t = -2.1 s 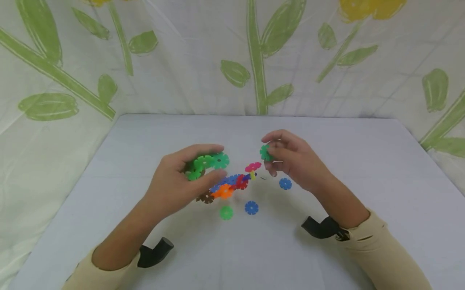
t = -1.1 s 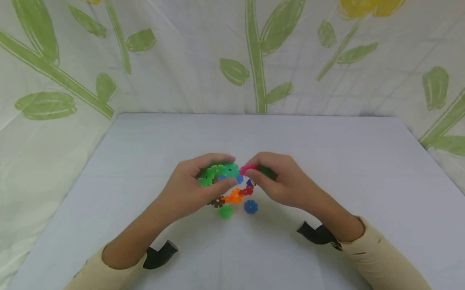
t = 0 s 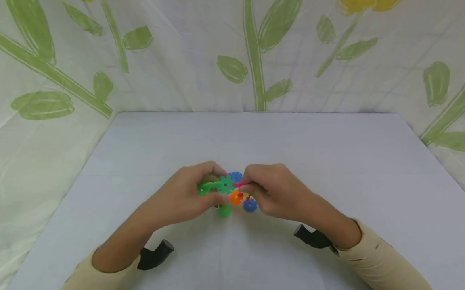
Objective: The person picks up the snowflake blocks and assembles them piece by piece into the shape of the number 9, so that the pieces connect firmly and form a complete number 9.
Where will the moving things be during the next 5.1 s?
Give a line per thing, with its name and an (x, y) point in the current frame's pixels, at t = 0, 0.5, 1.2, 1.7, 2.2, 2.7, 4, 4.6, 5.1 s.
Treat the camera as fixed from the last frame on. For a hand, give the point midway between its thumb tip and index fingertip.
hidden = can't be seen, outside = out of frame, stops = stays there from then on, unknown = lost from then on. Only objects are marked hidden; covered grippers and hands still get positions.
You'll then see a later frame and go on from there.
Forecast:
multicolored snowflake block chain: (238, 197) (243, 202) (233, 192) (230, 191) (227, 189) (228, 182) (232, 187) (222, 168) (216, 168)
green snowflake block chain: (216, 186) (220, 188) (228, 147) (219, 149) (209, 151) (204, 149) (207, 157) (194, 163) (187, 167)
teal green snowflake block: hidden hidden hidden hidden (252, 164) (247, 160) (244, 168) (236, 168) (231, 168)
left hand: (228, 192) (233, 196) (222, 164) (235, 170) (229, 168) (228, 165) (231, 171) stops
right hand: (242, 191) (242, 190) (245, 165) (242, 166) (246, 159) (243, 163) (242, 166) (240, 167) (225, 214)

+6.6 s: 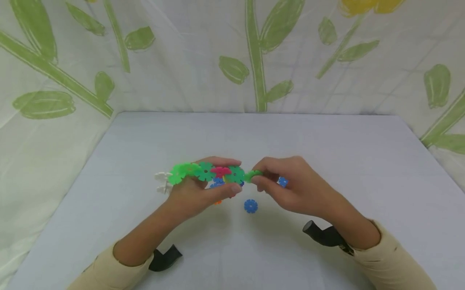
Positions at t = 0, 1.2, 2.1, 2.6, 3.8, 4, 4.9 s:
multicolored snowflake block chain: (222, 173) (213, 174) (206, 173) (210, 177) (212, 174) (239, 180) (238, 208)
green snowflake block chain: (190, 170) (183, 171) (174, 170) (177, 171) (178, 169) (198, 157) hidden
teal green snowflake block: (235, 175) (226, 174) (218, 170) (220, 172) (221, 170) (235, 156) (216, 188)
light green snowflake block: (252, 175) (242, 174) (234, 170) (236, 171) (237, 169) (249, 156) (227, 186)
blue snowflake block: (251, 206) (251, 206) (253, 205) (253, 176) (248, 173) (262, 158) (242, 182)
left hand: (238, 176) (232, 173) (225, 171) (227, 173) (231, 167) (235, 169) (238, 188)
right hand: (250, 186) (242, 184) (245, 200) (252, 172) (245, 169) (257, 154) (249, 176)

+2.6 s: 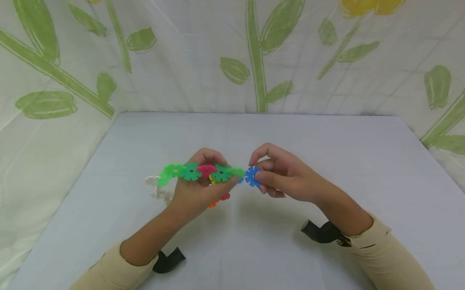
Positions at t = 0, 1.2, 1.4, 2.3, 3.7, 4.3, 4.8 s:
multicolored snowflake block chain: (211, 177) (213, 174) (239, 180) (239, 208) (234, 216) (231, 210) (216, 203)
green snowflake block chain: (178, 171) (179, 169) (199, 157) hidden hidden hidden hidden
teal green snowflake block: (221, 172) (222, 170) (235, 156) (217, 188) (211, 185) hidden hidden
light green snowflake block: (236, 172) (237, 169) (249, 156) (227, 186) (221, 181) (216, 177) (202, 172)
blue snowflake block: (254, 176) (249, 173) (262, 158) (242, 183) (236, 179) (232, 177) (214, 165)
blue snowflake block: hidden hidden hidden hidden (251, 173) (241, 170) (226, 164)
left hand: (228, 173) (232, 167) (235, 169) (239, 188) (234, 185) (230, 179) (219, 168)
right hand: (252, 173) (246, 169) (257, 155) (249, 176) (251, 174) (240, 172) (238, 174)

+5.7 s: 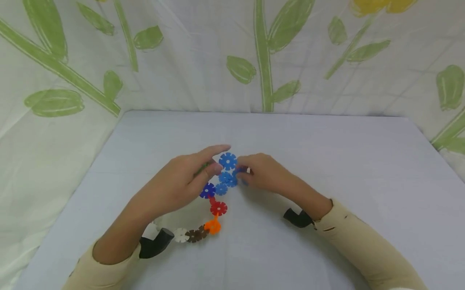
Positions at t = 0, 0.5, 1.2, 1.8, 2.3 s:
multicolored snowflake block chain: (218, 208) (225, 207) (228, 207) (226, 206) (228, 214)
blue snowflake block: (242, 171) (249, 163) (250, 167) (246, 170) (246, 168)
left hand: (222, 159) (227, 158) (228, 160) (230, 166) (233, 161)
right hand: (234, 175) (242, 169) (243, 171) (241, 173) (246, 171)

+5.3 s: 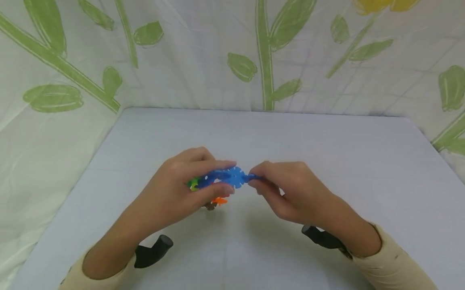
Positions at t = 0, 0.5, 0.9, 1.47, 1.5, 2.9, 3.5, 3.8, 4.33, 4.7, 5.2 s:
multicolored snowflake block chain: (218, 201) (220, 200) (223, 206) (214, 203) (214, 204) (214, 195) (217, 195) (217, 200) (216, 204) (211, 201) (207, 198)
light green snowflake block: (193, 184) (195, 187) (196, 186) (187, 182) (187, 182) (186, 178) (185, 182) (186, 187) (189, 191) (183, 188) (179, 187)
blue snowflake block: (203, 181) (205, 183) (205, 181) (194, 177) (195, 177) (192, 175) (194, 179) (195, 183) hidden hidden hidden
blue snowflake block: (216, 176) (218, 180) (217, 176) (206, 172) (206, 172) (202, 169) (204, 173) (206, 179) hidden hidden hidden
blue snowflake block: (234, 176) (236, 181) (234, 177) (223, 175) (223, 175) (220, 168) (220, 170) (222, 177) (224, 184) (218, 182) (212, 172)
blue snowflake block: (251, 177) (252, 182) (250, 175) (240, 173) (240, 174) (236, 166) (237, 166) (238, 173) (240, 178) (232, 176) (228, 172)
blue snowflake block: hidden hidden hidden hidden hidden (251, 163) (253, 167) (256, 175) (253, 180) (245, 176) (243, 175)
left hand: (230, 183) (231, 185) (231, 181) (222, 178) (222, 178) (222, 172) (223, 177) (224, 181) (227, 186) (220, 183) (215, 176)
right hand: (248, 184) (247, 190) (243, 185) (225, 186) (224, 186) (245, 165) (250, 166) (251, 171) (248, 176) (239, 172) (229, 210)

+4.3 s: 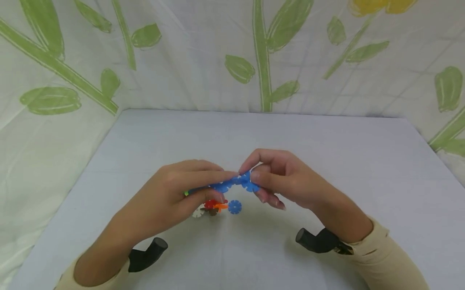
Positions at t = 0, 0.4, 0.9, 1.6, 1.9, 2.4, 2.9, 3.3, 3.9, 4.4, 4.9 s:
multicolored snowflake block chain: (213, 205) (208, 203) (204, 200) (202, 191) (202, 194) (205, 199) (198, 193) (194, 200) (195, 199) (194, 193) (196, 190)
light green snowflake block: (187, 193) (180, 190) (176, 189) (169, 180) (169, 185) (167, 184) (166, 183) (164, 186) (166, 186) (158, 181) (161, 180)
blue snowflake block: (222, 185) (216, 183) (210, 174) (199, 162) (202, 165) (210, 173) (198, 165) (198, 169) (198, 169) (190, 160) (193, 161)
blue snowflake block: (237, 180) (230, 177) (225, 174) (216, 158) (218, 163) (225, 169) (215, 160) (215, 167) (215, 168) (207, 157) (210, 157)
blue snowflake block: (251, 181) (243, 177) (240, 177) (233, 157) (235, 164) (240, 171) (231, 161) (231, 170) (231, 170) (224, 157) (227, 158)
blue snowflake block: (235, 207) (235, 207) (233, 208) (248, 171) (255, 165) (259, 169) (249, 161) (247, 173) (247, 172) (242, 158) (245, 158)
blue snowflake block: (218, 189) (218, 189) (218, 189) (218, 189) (218, 189) (218, 189) (218, 189) (218, 189) (239, 205) (243, 189) (264, 160)
left hand: (224, 187) (217, 185) (212, 178) (206, 167) (208, 171) (214, 177) (205, 170) (203, 171) (204, 173) (197, 166) (199, 168)
right hand: (245, 178) (237, 173) (227, 211) (242, 181) (250, 175) (251, 179) (246, 172) (217, 201) (235, 208) (243, 191) (261, 159)

